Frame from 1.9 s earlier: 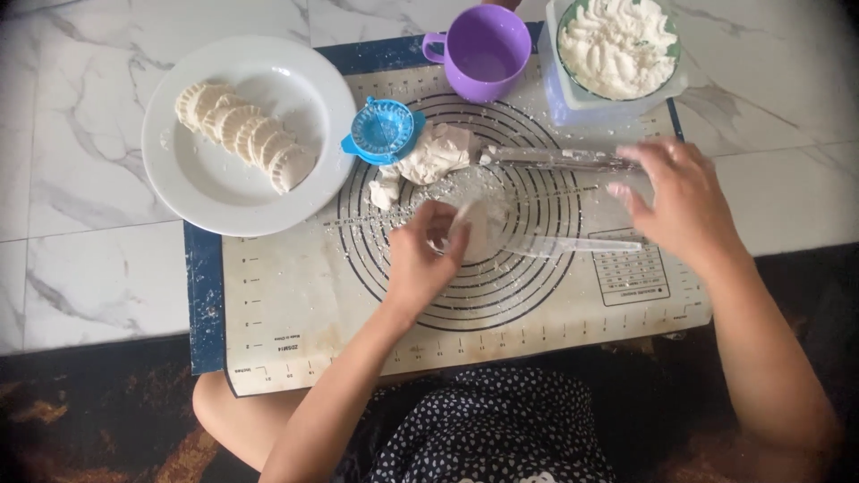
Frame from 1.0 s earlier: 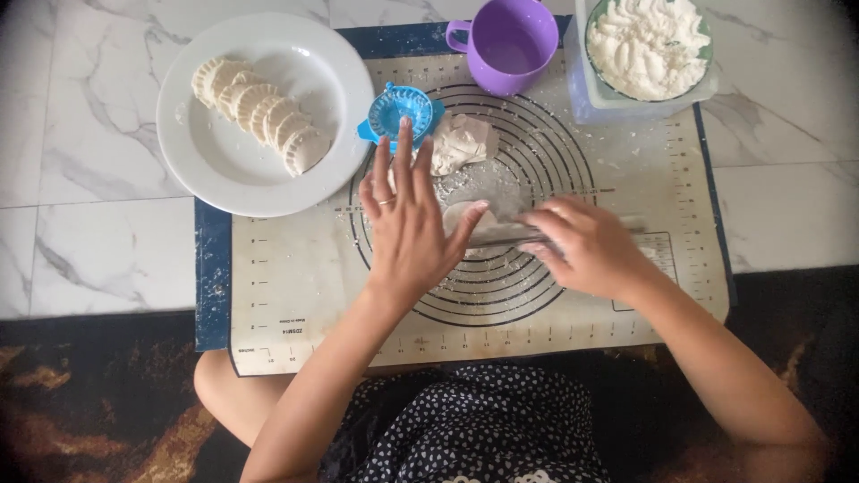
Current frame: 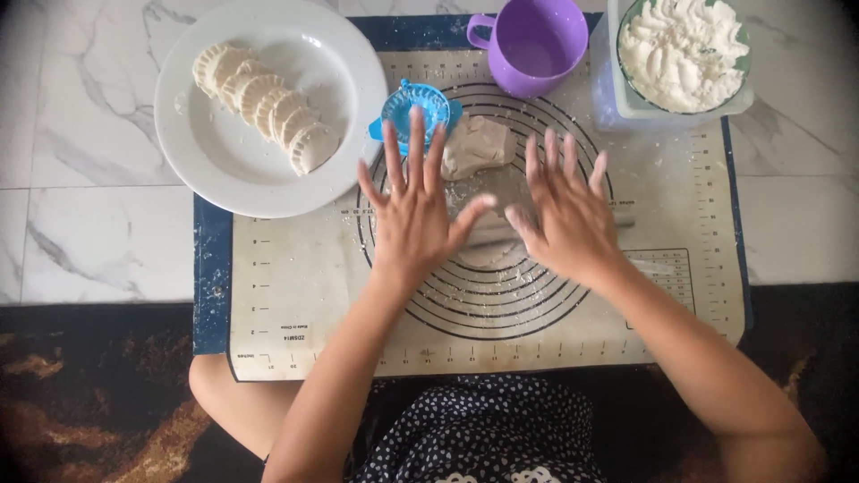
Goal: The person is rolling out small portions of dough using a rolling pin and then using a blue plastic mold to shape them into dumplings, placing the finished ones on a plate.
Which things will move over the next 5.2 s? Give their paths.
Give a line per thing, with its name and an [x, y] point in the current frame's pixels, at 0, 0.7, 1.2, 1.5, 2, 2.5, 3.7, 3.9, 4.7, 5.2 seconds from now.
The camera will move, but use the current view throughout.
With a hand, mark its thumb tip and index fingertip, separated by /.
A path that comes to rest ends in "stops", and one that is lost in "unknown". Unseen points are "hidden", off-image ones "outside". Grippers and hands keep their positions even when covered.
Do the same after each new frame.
metal rolling pin: [507, 227] [514, 236] [509, 238] [518, 267] [590, 186] [562, 82] [545, 71] [547, 74] [555, 73] [552, 61]
clear plastic knife: [624, 262] [624, 262] [624, 262] [624, 262] [624, 262] [593, 272] [568, 135] [560, 149] [558, 149] [543, 172]
left hand: [497, 202]/[433, 122] [500, 222]/[432, 142] [489, 227]/[420, 145] [503, 280]/[439, 198] [485, 235]/[487, 244] [467, 175]/[490, 202] [478, 173]/[486, 182] [479, 170]/[485, 191] [476, 170]/[483, 189] [482, 181]/[483, 159]
right hand: [508, 205]/[534, 139] [509, 217]/[539, 146] [503, 213]/[540, 144] [533, 286]/[536, 214] [602, 215]/[657, 163] [587, 282]/[591, 263] [538, 131]/[538, 137] [530, 141]/[524, 152] [540, 146]/[532, 138] [514, 166]/[511, 183]

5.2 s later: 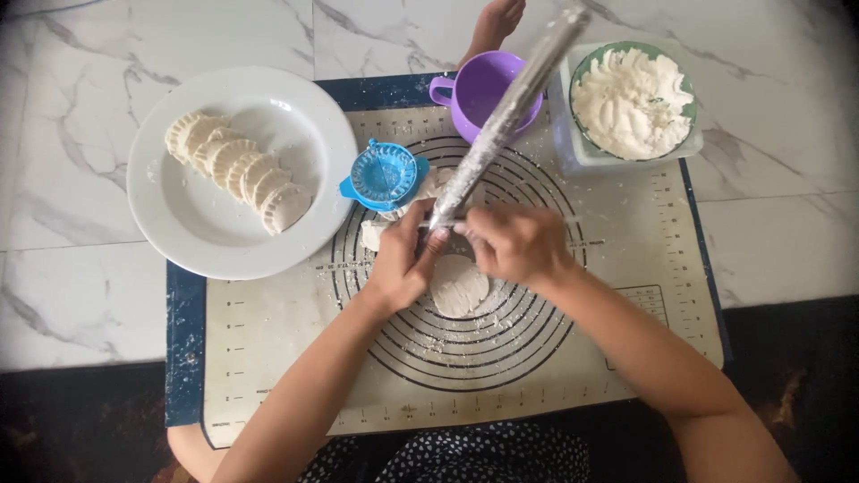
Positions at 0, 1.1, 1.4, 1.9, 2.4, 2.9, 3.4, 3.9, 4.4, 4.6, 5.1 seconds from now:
metal rolling pin: [506, 118] [510, 123] [514, 124] [508, 123] [503, 127] [503, 139] [492, 155] [473, 136] [363, 124] [358, 126] [371, 126]
clear plastic knife: [503, 223] [538, 182] [531, 189] [494, 224] [498, 217] [498, 212] [482, 218] [519, 202] [514, 235] [528, 239] [519, 222]
left hand: [448, 232]/[449, 209] [452, 240]/[438, 212] [447, 240]/[434, 211] [432, 229]/[422, 206] [412, 217]/[424, 206] [402, 219]/[400, 205] [402, 213]/[381, 201] [389, 222]/[352, 192] [385, 194]/[323, 190] stops
right hand: [478, 216]/[475, 232] [535, 175]/[526, 191] [519, 184]/[511, 198] [481, 216]/[479, 232] [490, 202]/[482, 210] [488, 204]/[485, 207] [479, 208]/[475, 210] [495, 188]/[504, 199] [511, 233]/[493, 224] [528, 240]/[503, 227] [481, 221]/[481, 211]

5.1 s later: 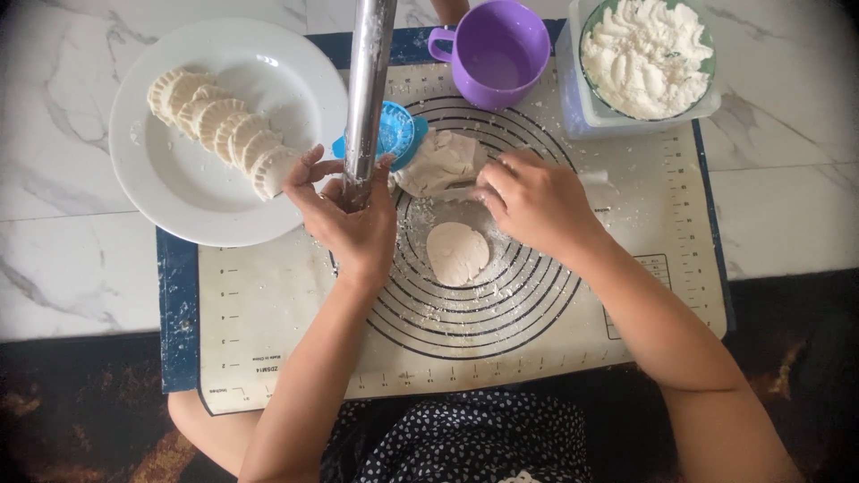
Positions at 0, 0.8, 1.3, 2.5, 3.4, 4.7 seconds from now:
metal rolling pin: [366, 81] [366, 82] [375, 85] [490, 150] [482, 188] [463, 205]
clear plastic knife: [523, 186] [505, 185] [511, 182] [527, 208] [528, 215] [507, 244]
left hand: [383, 153]/[316, 150] [382, 153]/[316, 149] [388, 153]/[320, 151] [418, 196]/[412, 160] [410, 208]/[420, 182] [433, 247]/[447, 229]
right hand: [483, 188]/[483, 177] [469, 183]/[476, 179] [483, 187]/[474, 196] [490, 218]/[515, 201] [536, 217]/[524, 207] [499, 248]/[494, 249]

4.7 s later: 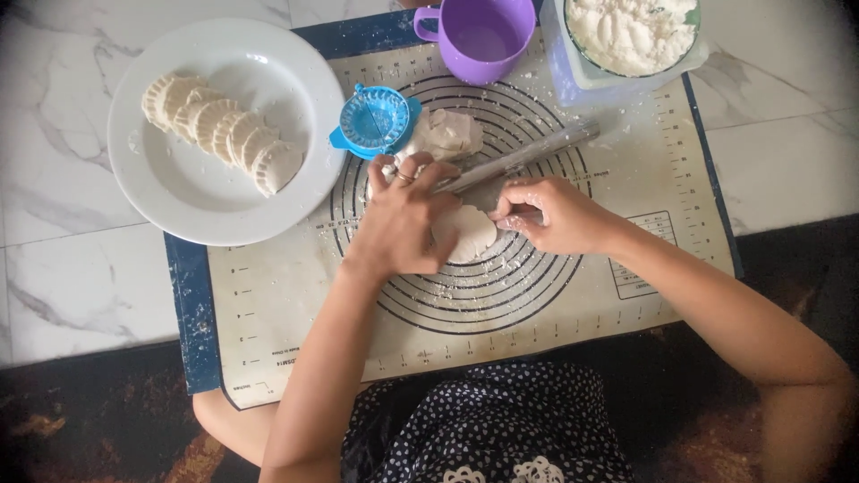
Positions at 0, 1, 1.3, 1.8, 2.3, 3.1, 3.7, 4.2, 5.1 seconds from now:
small flattened dough piece: [467, 233] [435, 198] [414, 112] [431, 111] [459, 120] [433, 161] [429, 164] [422, 172] [425, 165]
clear plastic knife: [517, 219] [535, 205] stops
blue plastic dumpling mold: [374, 121] [374, 121] [360, 131] [396, 153] [402, 148] [434, 156] [431, 153] [424, 159] [424, 157]
left hand: [444, 231]/[455, 211] [431, 178]/[397, 132] [342, 136]/[333, 181] [393, 153]/[355, 138] [393, 140]/[390, 121] [394, 145]/[425, 134] [383, 140]/[420, 126] [421, 163]/[422, 138] [427, 159]/[419, 138]
right hand: [509, 225]/[504, 226] [444, 197]/[431, 175] [424, 95]/[417, 91] [436, 103]/[435, 91] [465, 115]/[458, 95] [455, 158]/[443, 142] [438, 155]/[439, 130] [432, 144]/[443, 113] [429, 153]/[416, 114]

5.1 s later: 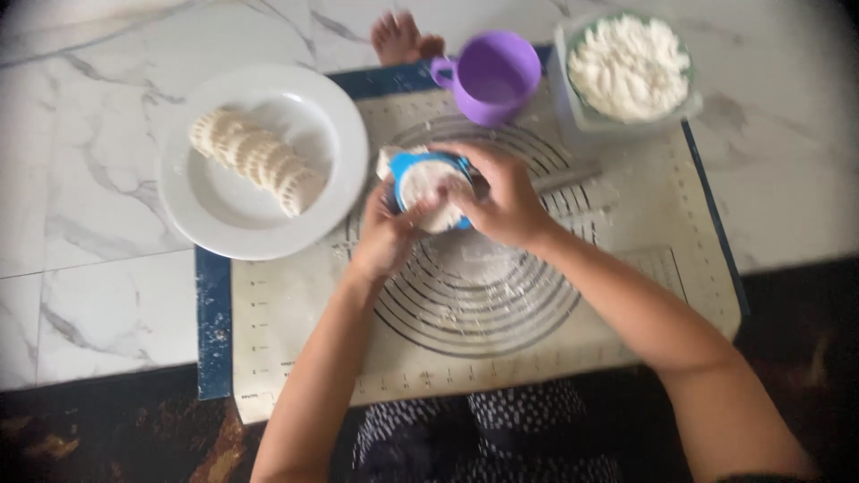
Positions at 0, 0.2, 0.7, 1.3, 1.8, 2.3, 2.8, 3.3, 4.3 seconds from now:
small flattened dough piece: [434, 195] [427, 194] [422, 184] [414, 189] [417, 184] [425, 169] [467, 196] [476, 200] [432, 194]
blue plastic dumpling mold: [434, 188] [425, 188] [422, 181] [415, 189] [413, 186] [422, 171] [464, 198] [473, 203] [429, 199]
left hand: [436, 190]/[430, 172] [432, 188]/[421, 175] [408, 187]/[408, 155] [394, 178]/[411, 150] [372, 205]/[405, 139] [421, 193]/[411, 161] [459, 218]/[454, 192] [470, 230]/[458, 203] [419, 202]/[434, 169]
right hand: [438, 183]/[427, 150] [436, 177]/[425, 146] [437, 184]/[426, 147] [440, 201]/[418, 202] [427, 229]/[426, 200] [427, 198]/[443, 144] [490, 159]/[457, 177] [496, 155]/[483, 180] [456, 175]/[435, 161]

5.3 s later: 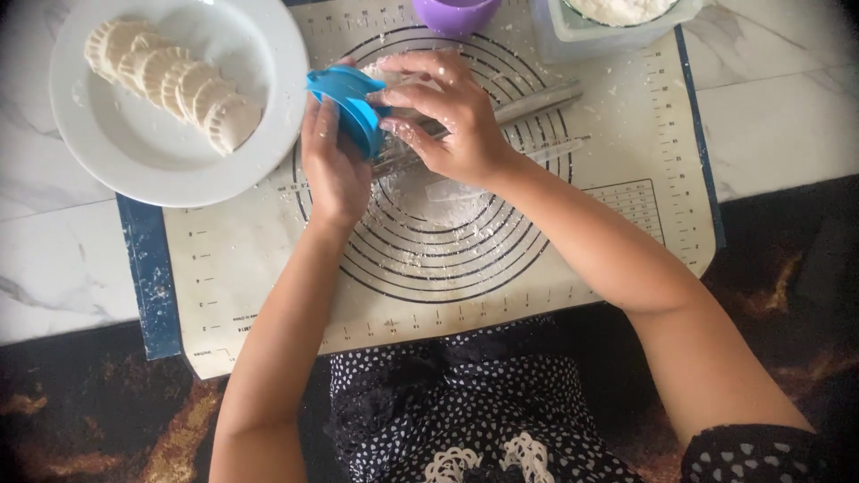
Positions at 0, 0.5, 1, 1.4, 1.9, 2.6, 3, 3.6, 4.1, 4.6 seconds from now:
small flattened dough piece: hidden hidden hidden hidden hidden [354, 112] [367, 117] [382, 96] [396, 101] [394, 100]
blue plastic dumpling mold: [349, 106] [344, 103] [329, 98] [337, 107] [350, 107] [351, 114] [372, 99] [389, 69] [387, 68] [376, 67]
left hand: [329, 101]/[347, 61] [316, 95]/[339, 60] [292, 87]/[321, 55] [293, 97]/[330, 58] [341, 115]/[348, 57] [360, 165]/[365, 67] [340, 151]/[366, 69] [366, 101]/[362, 71] [368, 106]/[375, 101] [359, 103]/[366, 102]
right hand: [383, 119]/[376, 100] [377, 118]/[371, 103] [375, 132]/[366, 127] [370, 129]/[401, 125] [385, 128]/[394, 92] [391, 131]/[392, 117] [424, 87]/[420, 93] [406, 96]/[403, 75] [375, 128]/[393, 82] [386, 123]/[386, 78]

